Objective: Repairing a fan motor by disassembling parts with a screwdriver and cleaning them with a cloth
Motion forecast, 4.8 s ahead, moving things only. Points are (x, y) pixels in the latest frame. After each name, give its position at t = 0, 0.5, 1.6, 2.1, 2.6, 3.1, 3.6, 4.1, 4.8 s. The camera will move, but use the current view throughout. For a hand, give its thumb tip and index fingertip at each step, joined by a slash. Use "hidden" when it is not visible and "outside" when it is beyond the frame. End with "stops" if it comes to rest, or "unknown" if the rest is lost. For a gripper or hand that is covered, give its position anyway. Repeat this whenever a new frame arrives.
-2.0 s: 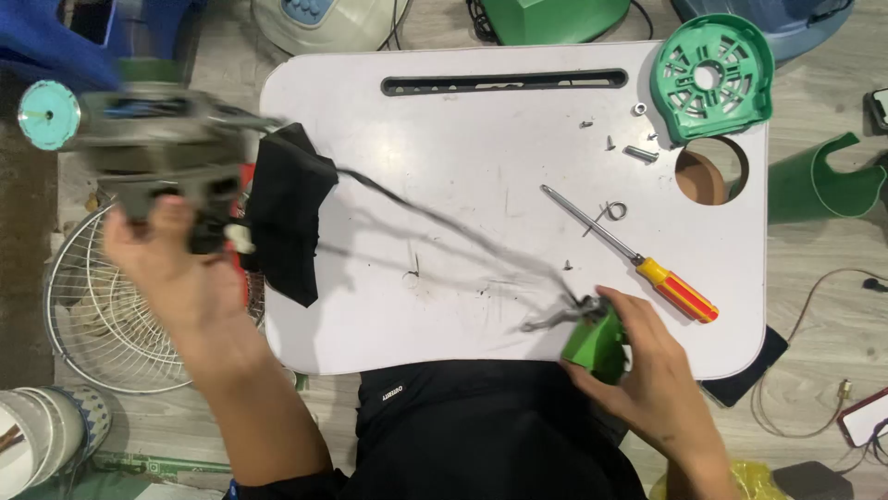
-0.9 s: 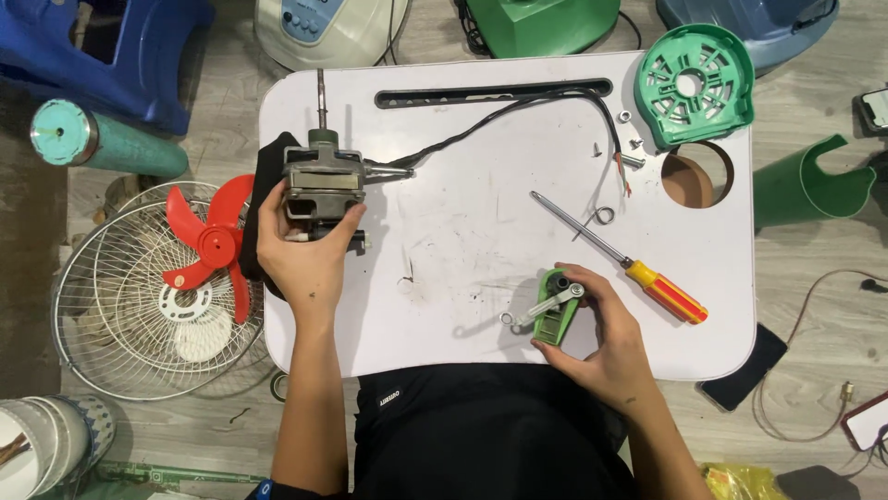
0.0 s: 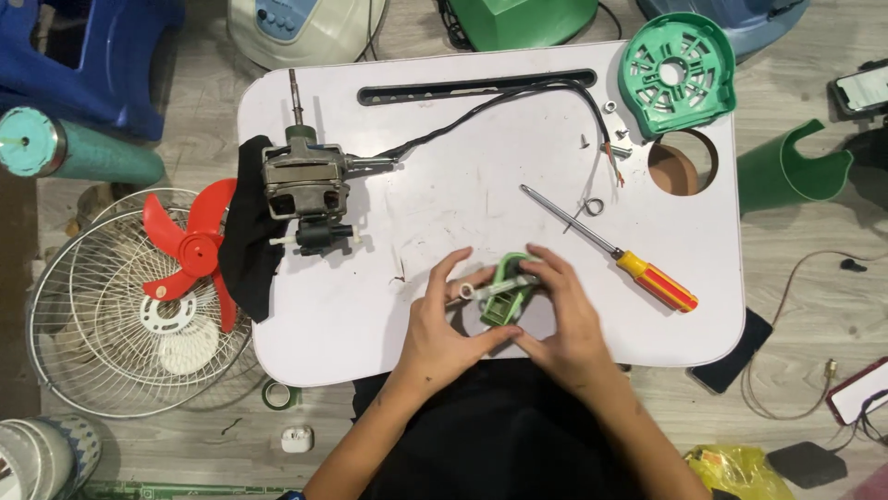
green plastic fan neck joint with metal link: (506, 292) (476, 276) (469, 276) (469, 277) (468, 279) (465, 282) (472, 310) (455, 283) (447, 279)
red and yellow screwdriver handle: (658, 281) hidden (766, 265) (765, 262) (764, 269) (746, 223) (789, 245) (646, 181) (472, 173)
metal screwdriver shaft: (568, 218) (565, 217) (570, 280) (570, 281) (573, 280) (542, 282) (545, 319) (598, 321) (575, 271)
left hand: (519, 341)/(467, 252) (464, 289)/(464, 261) (455, 285)/(462, 255) (457, 287)/(464, 256) (468, 292)/(464, 261) (473, 293)/(464, 262) (472, 310)/(476, 279) (451, 280)/(442, 254) (463, 173)/(448, 153)
right hand: (496, 323)/(522, 265) (606, 288)/(580, 258) (638, 275)/(621, 271) (636, 272)/(624, 269) (609, 269)/(613, 267) (659, 234)/(619, 273) (695, 270)/(644, 306) (615, 247)/(609, 271) (571, 281)/(570, 286)

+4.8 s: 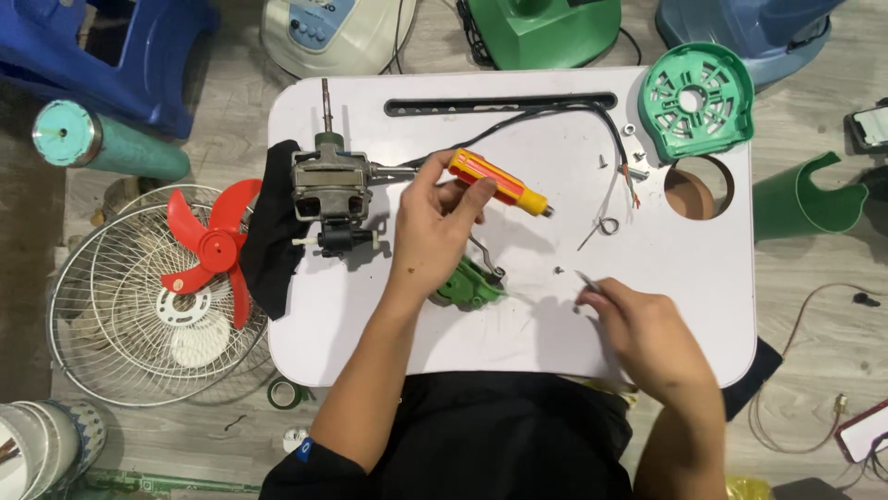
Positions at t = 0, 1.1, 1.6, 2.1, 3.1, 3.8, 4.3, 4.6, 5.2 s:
green plastic fan neck joint with metal link: (469, 285) (475, 282) (462, 286) (479, 317) (497, 339) (473, 304) (403, 254) (416, 261) (470, 270)
red and yellow screwdriver handle: (499, 183) (535, 204) stops
metal screwdriver shaft: (591, 285) (581, 239) (585, 264) (610, 291) (624, 299) (583, 308) (543, 302) (499, 326) (494, 327)
left hand: (491, 183)/(477, 163) (496, 308)/(455, 248) (484, 303)/(445, 269) (504, 355)/(488, 283) (511, 373)/(517, 309) (503, 321)/(481, 278) (416, 264)/(406, 236) (426, 268)/(427, 242) (475, 275)/(474, 255)
right hand: (588, 294)/(586, 300) (632, 192)/(604, 248) (637, 227)/(604, 279) (678, 254)/(638, 310) (747, 252)/(661, 301) (792, 279)/(696, 293) (613, 303)/(563, 304) (548, 347)/(519, 328) (515, 340)/(492, 333)

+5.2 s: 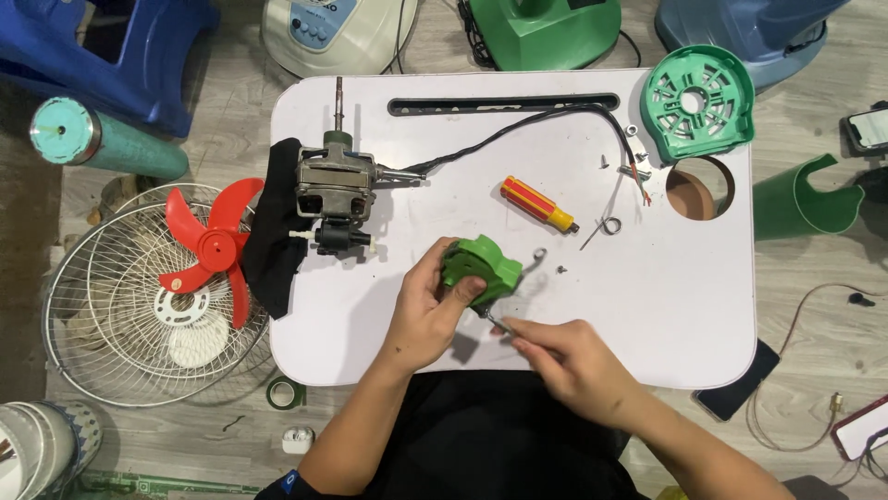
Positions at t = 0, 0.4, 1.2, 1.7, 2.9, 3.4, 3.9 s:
green plastic fan neck joint with metal link: (480, 269) (467, 266) (457, 259) (473, 265) (483, 314) stops
metal screwdriver shaft: (502, 326) (503, 319) (602, 334) stops
black smartphone in clear case: (741, 382) (741, 382) (741, 382) (740, 372) (687, 235) (544, 195) (547, 203)
left hand: (480, 275)/(478, 255) (465, 271)/(467, 249) (450, 257)/(422, 236) (444, 260)/(425, 220) (592, 312)/(603, 196) (520, 247)/(533, 165) (510, 217)/(535, 179)
right hand: (519, 340)/(495, 333) (528, 320)/(503, 349) (621, 306)/(655, 282) (716, 377)/(781, 386) (650, 277)/(664, 217) (542, 232)/(544, 193) (539, 242)/(543, 204)

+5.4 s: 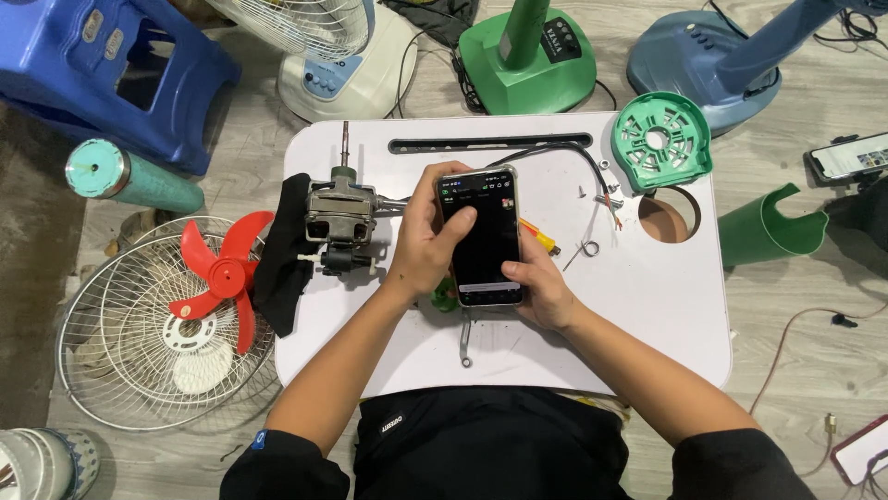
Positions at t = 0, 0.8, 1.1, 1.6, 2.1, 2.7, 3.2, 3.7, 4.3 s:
black smartphone in clear case: (481, 236) (494, 231) (505, 226) (510, 221) (509, 216) (496, 212) stops
left hand: (473, 208)/(470, 172) (467, 252)/(484, 157) (483, 266)/(489, 157) (484, 276)/(479, 174) (481, 227)/(485, 169) (488, 263)/(470, 155) (479, 255)/(470, 149) (486, 266)/(470, 150) (470, 260)/(472, 157)
right hand: (496, 280)/(476, 229) (516, 265)/(489, 225) (527, 259)/(493, 212) (537, 250)/(503, 207) (542, 241)/(503, 199) (501, 284)/(507, 190) (489, 288)/(509, 190) (506, 270)/(511, 186) (492, 285)/(511, 186)

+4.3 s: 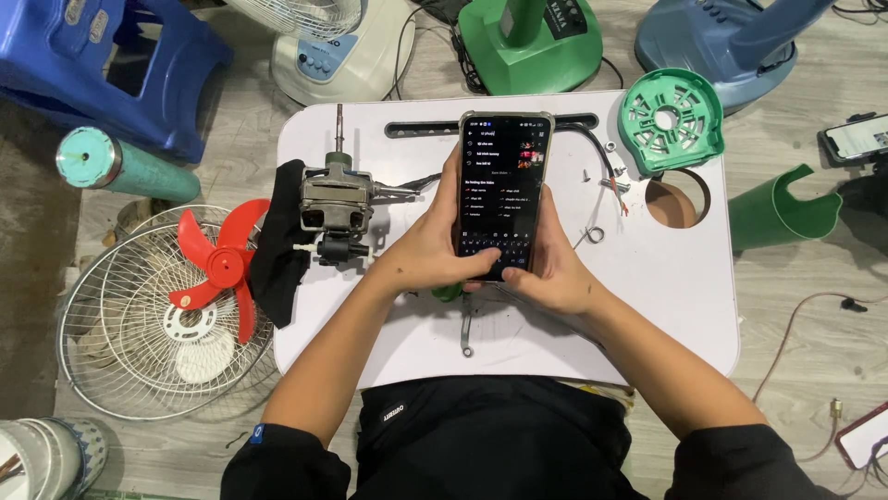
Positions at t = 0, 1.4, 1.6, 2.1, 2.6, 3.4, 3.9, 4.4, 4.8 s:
black smartphone in clear case: (502, 197) (503, 199) (505, 199) (504, 199) (498, 203) (493, 207) (484, 212) (474, 218) (472, 222)
left hand: (471, 249)/(472, 140) (477, 254)/(475, 140) (479, 261)/(472, 144) (466, 245)/(485, 160) (475, 213)/(489, 166) (467, 200)/(482, 189) (475, 202)/(478, 176) (460, 191)/(463, 139) (438, 176)/(450, 159)
right hand: (493, 275)/(514, 171) (518, 280)/(516, 177) (513, 288)/(514, 175) (512, 286)/(527, 172) (511, 291)/(517, 175) (506, 289)/(517, 177) (507, 297)/(501, 189) (496, 297)/(499, 186) (494, 294)/(493, 185)

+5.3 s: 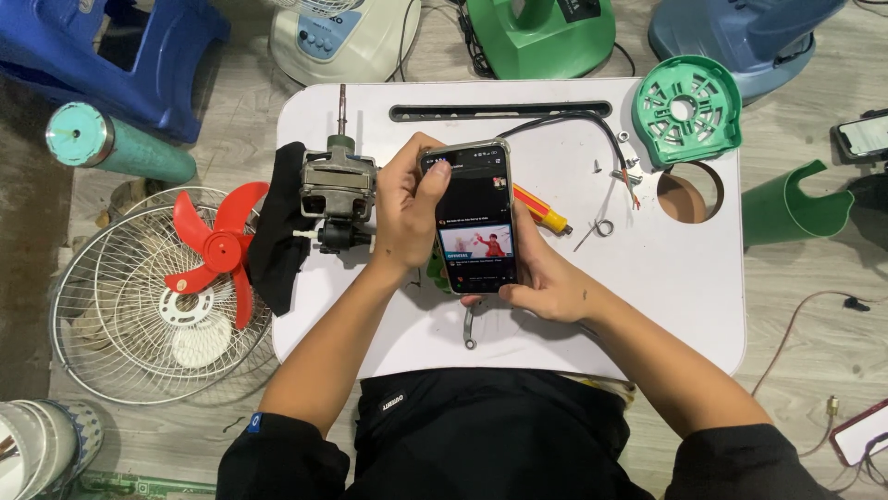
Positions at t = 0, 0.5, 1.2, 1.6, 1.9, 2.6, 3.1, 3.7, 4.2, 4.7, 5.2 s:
black smartphone in clear case: (473, 217) (474, 216) (504, 196) (517, 186) (520, 184) (519, 186) (516, 189) (517, 189) (502, 199) (499, 200) (495, 201)
left hand: (444, 160)/(455, 170) (429, 161)/(454, 172) (479, 226)/(496, 148) (471, 255)/(492, 133) (477, 260)/(495, 132) (459, 249)/(485, 129) (468, 253)/(494, 137) (479, 249)/(499, 136) (474, 188)/(502, 165) (466, 177)/(491, 176) (458, 165)/(488, 163)
right hand: (496, 302)/(495, 190) (501, 296)/(497, 186) (519, 293)/(515, 177) (530, 274)/(539, 172) (510, 249)/(537, 160) (519, 248)/(546, 168) (522, 281)/(543, 166) (515, 295)/(532, 158) (504, 297)/(519, 173) (508, 291)/(531, 171) (509, 290)/(532, 170)

